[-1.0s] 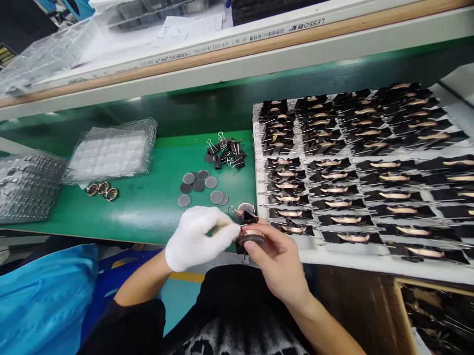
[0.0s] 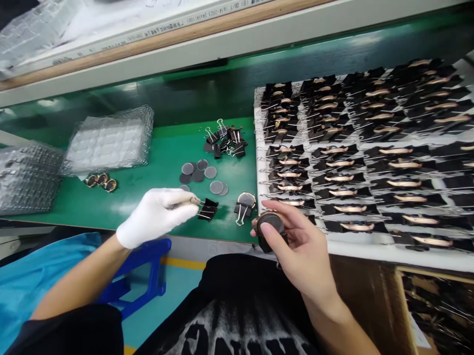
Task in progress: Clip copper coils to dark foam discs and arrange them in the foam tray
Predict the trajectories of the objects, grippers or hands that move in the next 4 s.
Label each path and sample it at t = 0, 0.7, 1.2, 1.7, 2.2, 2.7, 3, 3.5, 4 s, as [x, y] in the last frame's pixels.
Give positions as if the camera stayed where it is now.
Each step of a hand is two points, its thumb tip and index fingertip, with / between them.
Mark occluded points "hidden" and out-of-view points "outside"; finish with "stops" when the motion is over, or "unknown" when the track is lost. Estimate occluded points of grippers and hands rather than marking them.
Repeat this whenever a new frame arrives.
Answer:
copper ring with dark foam discs: [270, 226] [226, 229] [235, 242] [243, 255] [234, 261] [279, 284] [307, 245] [303, 234] [298, 230]
black binder clip: [266, 244] [240, 236] [249, 251] [258, 266] [249, 271] [300, 305] [308, 275] [318, 236] [313, 232]
black binder clip: [208, 209] [208, 225] [219, 239] [231, 250] [219, 254] [262, 273] [290, 240] [287, 231] [284, 229]
left hand: [197, 207]/[199, 213] [192, 220]/[190, 228] [213, 239]/[209, 237] [221, 237]/[221, 215] [171, 264]/[175, 245] [261, 269]/[264, 255] [279, 240]/[284, 231] [281, 236]/[287, 226] [279, 232]/[287, 224]
right hand: [261, 222]/[261, 205] [221, 233]/[221, 207] [226, 250]/[226, 220] [241, 263]/[243, 233] [232, 264]/[230, 236] [278, 287]/[277, 262] [306, 263]/[297, 257] [325, 240]/[348, 223] [325, 239]/[322, 241]

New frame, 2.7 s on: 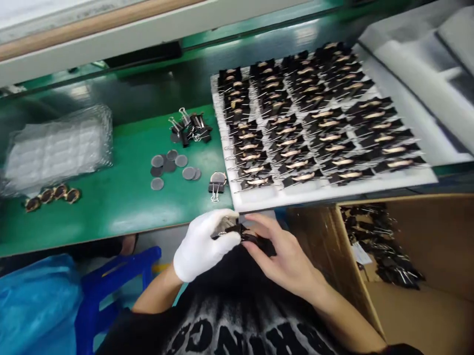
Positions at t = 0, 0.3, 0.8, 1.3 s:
copper ring with dark foam discs: [248, 236] [264, 199] [263, 194] [260, 193]
black binder clip: [264, 245] [268, 222] [274, 192] [271, 191]
black binder clip: [234, 232] [251, 199] [251, 195] [249, 194]
left hand: [233, 229]/[235, 218] [244, 201]/[247, 193] [248, 201]/[250, 191] [246, 199]/[251, 190]
right hand: [249, 240]/[243, 217] [266, 214]/[256, 208] [280, 194]/[291, 175] [280, 193]/[279, 196]

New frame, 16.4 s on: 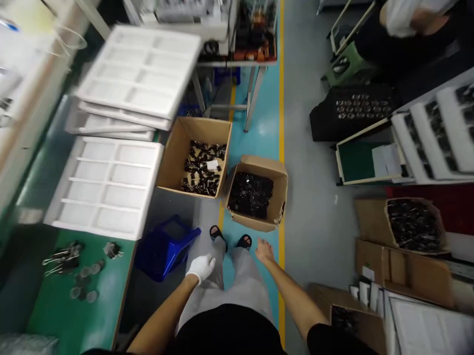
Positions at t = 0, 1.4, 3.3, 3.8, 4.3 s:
handful of dark foam discs: hidden hidden [259, 206] [254, 205] [113, 226]
left hand: [224, 258]/[221, 251] [242, 199]/[237, 197] unknown
right hand: [251, 239]/[254, 235] [258, 192]/[264, 190] [256, 204]/[258, 202] [240, 212]/[242, 206] [110, 234]/[114, 229]

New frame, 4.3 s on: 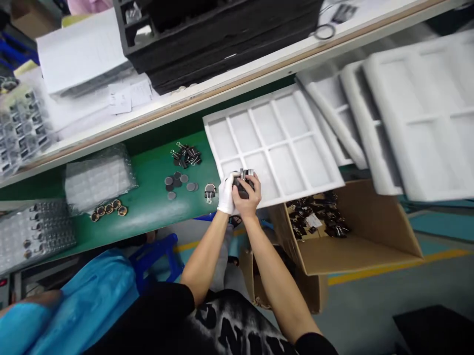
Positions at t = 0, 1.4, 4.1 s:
handful of dark foam discs: [244, 183] [239, 168] [240, 168]
right hand: [238, 188]/[238, 182] [250, 215]/[256, 203] [236, 173]/[237, 157]

